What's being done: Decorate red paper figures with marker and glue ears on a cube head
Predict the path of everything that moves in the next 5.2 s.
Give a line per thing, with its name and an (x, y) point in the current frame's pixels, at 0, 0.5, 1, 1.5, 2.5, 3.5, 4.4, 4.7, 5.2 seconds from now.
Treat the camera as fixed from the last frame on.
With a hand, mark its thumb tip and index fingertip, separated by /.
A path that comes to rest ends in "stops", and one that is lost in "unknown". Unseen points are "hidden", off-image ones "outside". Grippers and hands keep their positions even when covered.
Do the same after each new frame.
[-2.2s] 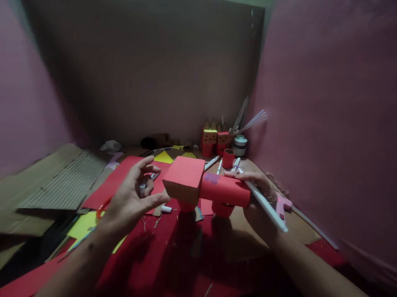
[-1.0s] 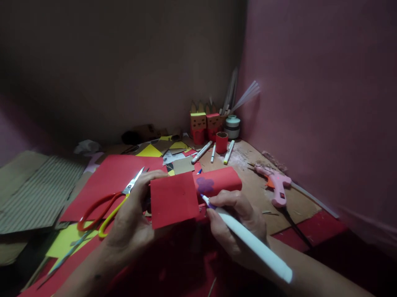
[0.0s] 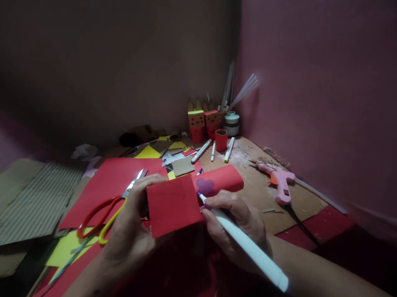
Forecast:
right hand: (205, 210)/(206, 210) (207, 212)/(206, 216) (206, 212)/(205, 216) (209, 213)/(208, 220) (212, 211)/(212, 214) (208, 210)/(209, 210) (210, 209)/(211, 210) (211, 208)/(212, 207) (212, 207)/(211, 205)

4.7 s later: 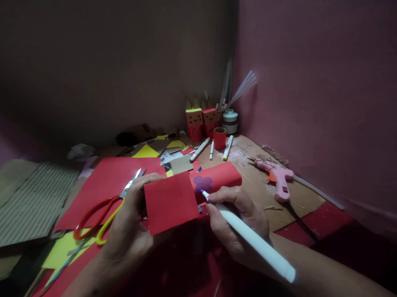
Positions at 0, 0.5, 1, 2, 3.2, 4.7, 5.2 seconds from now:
red paper figure with cube head: (190, 196) (191, 197) (191, 198) (193, 201) (191, 200) (191, 201) (192, 204)
white marker with purple tip: (249, 236) (249, 236) (252, 237) (256, 224) (266, 221) (279, 214) (269, 208)
left hand: (180, 214)/(164, 180) (184, 213)/(165, 181) (183, 217)/(166, 181) (182, 219)/(168, 184) (180, 218)/(165, 182) (183, 218)/(166, 181) (183, 223)/(166, 183)
right hand: (210, 206)/(210, 205) (210, 205)/(210, 203) (211, 208)/(212, 205) (215, 198)/(212, 200) (221, 196)/(218, 198) (232, 191)/(231, 198) (225, 191)/(224, 196)

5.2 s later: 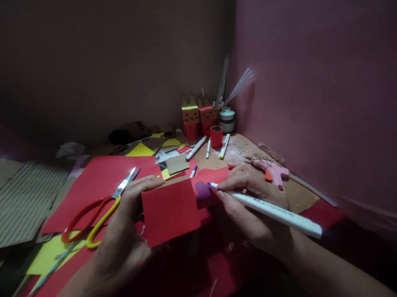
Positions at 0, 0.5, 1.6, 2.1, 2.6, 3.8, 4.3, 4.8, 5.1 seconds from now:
white marker with purple tip: (267, 208) (272, 212) (273, 211) (278, 213) (283, 218) (284, 220) (283, 216) (272, 217) (275, 218)
right hand: (223, 191)/(222, 196) (225, 193)/(225, 201) (227, 191)/(227, 199) (232, 191)/(232, 199) (233, 197)/(235, 207) (233, 197)/(235, 207) (231, 195)/(233, 202) (228, 194)/(227, 200) (229, 194)/(230, 201)

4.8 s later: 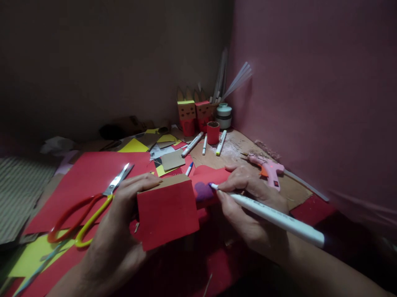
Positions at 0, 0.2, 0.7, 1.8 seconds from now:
white marker with purple tip: (268, 213) (271, 214) (277, 214) (277, 213)

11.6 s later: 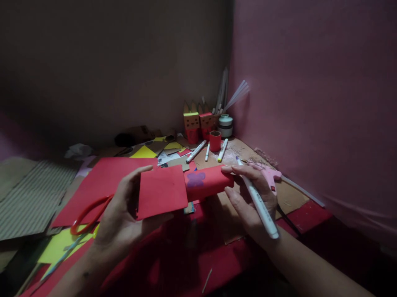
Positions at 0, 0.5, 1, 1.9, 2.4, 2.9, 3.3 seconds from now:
white marker with purple tip: (259, 202) (270, 223) (254, 212) (252, 215) (256, 218) (257, 221) (255, 223)
left hand: (173, 206)/(152, 169) (172, 206)/(159, 171) (173, 209)/(158, 174) (178, 211)/(157, 174) stops
right hand: (228, 190)/(232, 171) (231, 194)/(229, 181) (217, 191)/(218, 197) (217, 193)/(216, 197) (218, 195)/(219, 202) (218, 198)/(219, 207) (218, 199)/(217, 209)

